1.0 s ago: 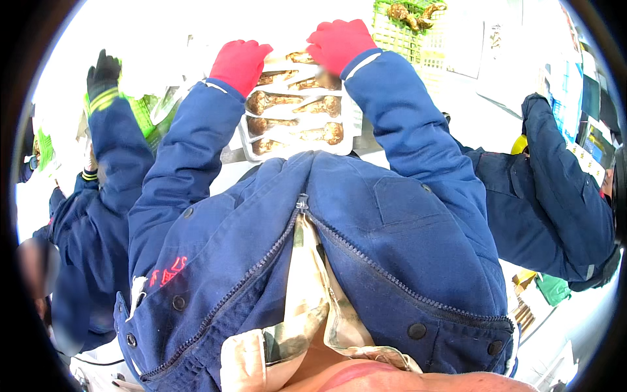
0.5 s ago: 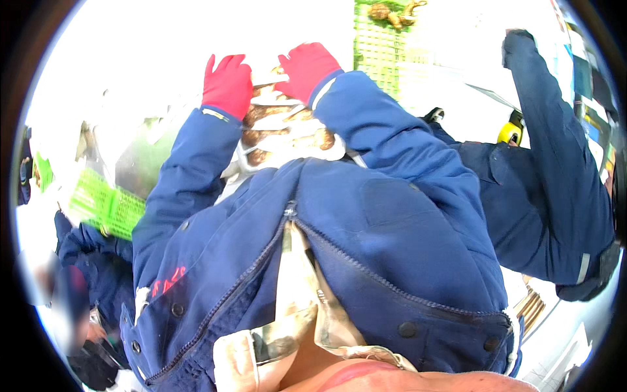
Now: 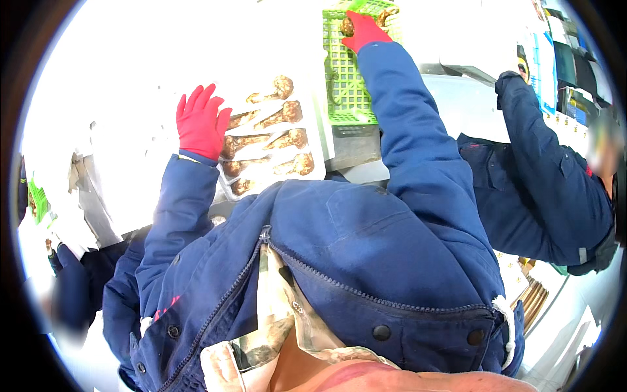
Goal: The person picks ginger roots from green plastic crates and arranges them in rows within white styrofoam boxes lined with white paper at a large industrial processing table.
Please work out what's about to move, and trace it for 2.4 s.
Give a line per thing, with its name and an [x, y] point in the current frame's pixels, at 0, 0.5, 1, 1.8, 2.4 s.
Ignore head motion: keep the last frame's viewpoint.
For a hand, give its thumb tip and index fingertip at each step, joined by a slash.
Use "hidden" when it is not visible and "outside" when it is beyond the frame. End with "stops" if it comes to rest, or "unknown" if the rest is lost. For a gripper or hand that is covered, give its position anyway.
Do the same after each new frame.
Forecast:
brown mushroom-shaped ginger root: [349, 26] [213, 85] [213, 92] [237, 80] [234, 80]
left hand: [227, 109]/[221, 102] [222, 115]/[215, 105] [220, 111]/[212, 96] [228, 80]/[228, 57] [230, 80]/[226, 60]
right hand: [349, 34]/[355, 14] [223, 89]/[208, 67] [222, 98]/[220, 76] [276, 75]/[275, 67] [269, 61]/[278, 53]

